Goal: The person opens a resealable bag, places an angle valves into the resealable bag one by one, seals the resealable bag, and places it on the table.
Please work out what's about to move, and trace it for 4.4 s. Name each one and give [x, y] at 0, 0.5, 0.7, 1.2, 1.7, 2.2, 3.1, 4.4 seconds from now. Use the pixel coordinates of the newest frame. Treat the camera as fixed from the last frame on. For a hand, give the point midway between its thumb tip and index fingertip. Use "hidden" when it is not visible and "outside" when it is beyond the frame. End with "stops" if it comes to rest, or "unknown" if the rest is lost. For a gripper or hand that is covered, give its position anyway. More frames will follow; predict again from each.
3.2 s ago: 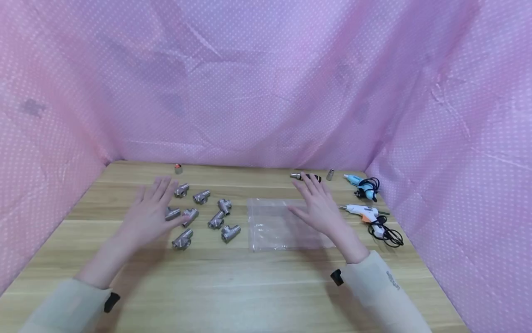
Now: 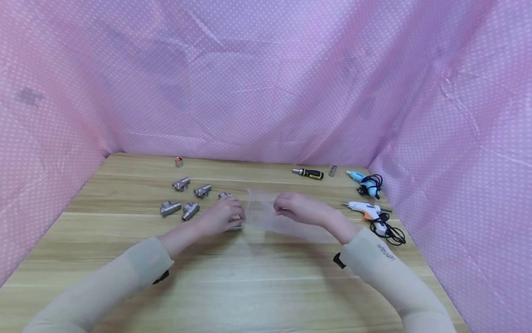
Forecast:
left hand: [241, 223] [243, 223] [243, 223] [245, 225] [247, 222] [249, 225] [248, 230] [218, 219]

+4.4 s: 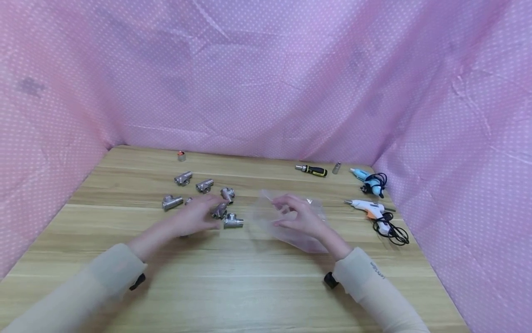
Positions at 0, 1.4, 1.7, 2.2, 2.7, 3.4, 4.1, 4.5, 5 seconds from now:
metal angle valve: [234, 222] [229, 205] [242, 203] [257, 211] [259, 218] stops
left hand: [220, 215] [225, 204] [236, 204] [255, 211] [258, 219] [218, 210] [221, 215] stops

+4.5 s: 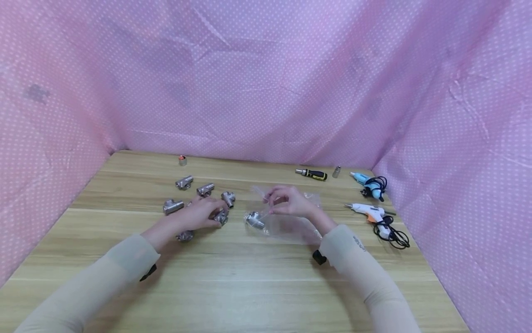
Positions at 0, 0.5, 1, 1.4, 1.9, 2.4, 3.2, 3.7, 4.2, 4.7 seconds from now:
clear resealable plastic bag: [288, 218] [288, 219] [287, 218] [287, 217] [286, 217] [286, 217] [281, 207] stops
metal angle valve: [255, 221] [255, 221] [255, 221] [255, 221] [255, 221] [255, 221] [265, 218] [276, 221] stops
metal angle valve: [221, 216] [220, 216] [231, 208] [251, 209] [255, 212] [253, 212] [268, 207] [271, 212] stops
left hand: [222, 221] [220, 218] [227, 207] [245, 208] [246, 208] [245, 210] [248, 190] [235, 193] [228, 204] [226, 205]
right hand: [268, 211] [266, 215] [268, 213] [269, 213] [269, 212] [271, 212] [279, 206] [281, 200] [275, 199] [273, 194]

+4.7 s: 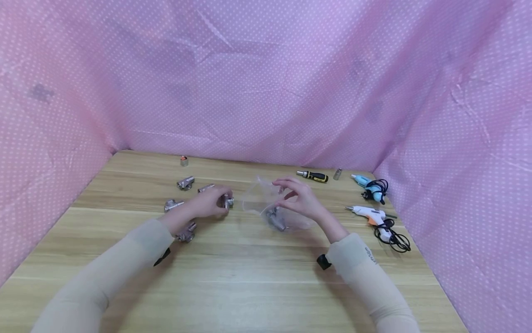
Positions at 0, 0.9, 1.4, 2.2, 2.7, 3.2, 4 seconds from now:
metal angle valve: [228, 201] [224, 194] [239, 190] [260, 198] [265, 212] [269, 217] [271, 217]
left hand: [227, 206] [224, 198] [239, 196] [260, 202] [259, 203] [235, 198] [187, 232]

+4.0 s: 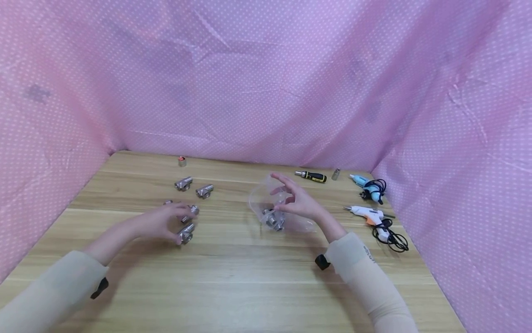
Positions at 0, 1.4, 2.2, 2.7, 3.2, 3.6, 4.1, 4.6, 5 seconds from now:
metal angle valve: [185, 234] [241, 184] [267, 201] [270, 214] hidden hidden hidden hidden hidden
metal angle valve: [190, 214] [190, 214] [190, 214] [190, 214] [190, 214] [190, 214] [189, 216] [196, 203] [213, 193]
left hand: [185, 232] [240, 186] [266, 203] [248, 193] [204, 200] [184, 217] [186, 217] [194, 204] [212, 193]

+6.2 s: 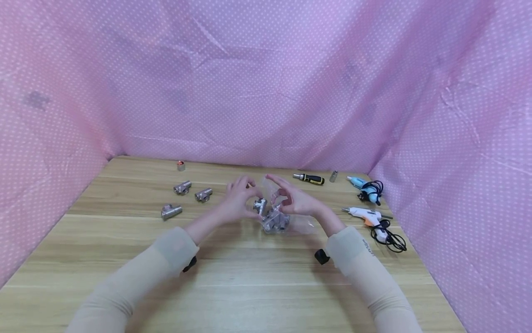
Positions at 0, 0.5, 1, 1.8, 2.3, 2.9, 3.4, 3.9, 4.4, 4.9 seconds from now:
metal angle valve: [260, 205] [263, 216] [263, 215] hidden hidden hidden hidden hidden hidden hidden
metal angle valve: [171, 212] [171, 212] [171, 212] [171, 211] [177, 210] [196, 193] [231, 184] [257, 196] [260, 202] [265, 214]
left hand: [260, 211] [252, 203] [200, 197] [168, 215] [173, 213] [191, 195] [225, 187] [255, 198] [256, 205] [253, 205]

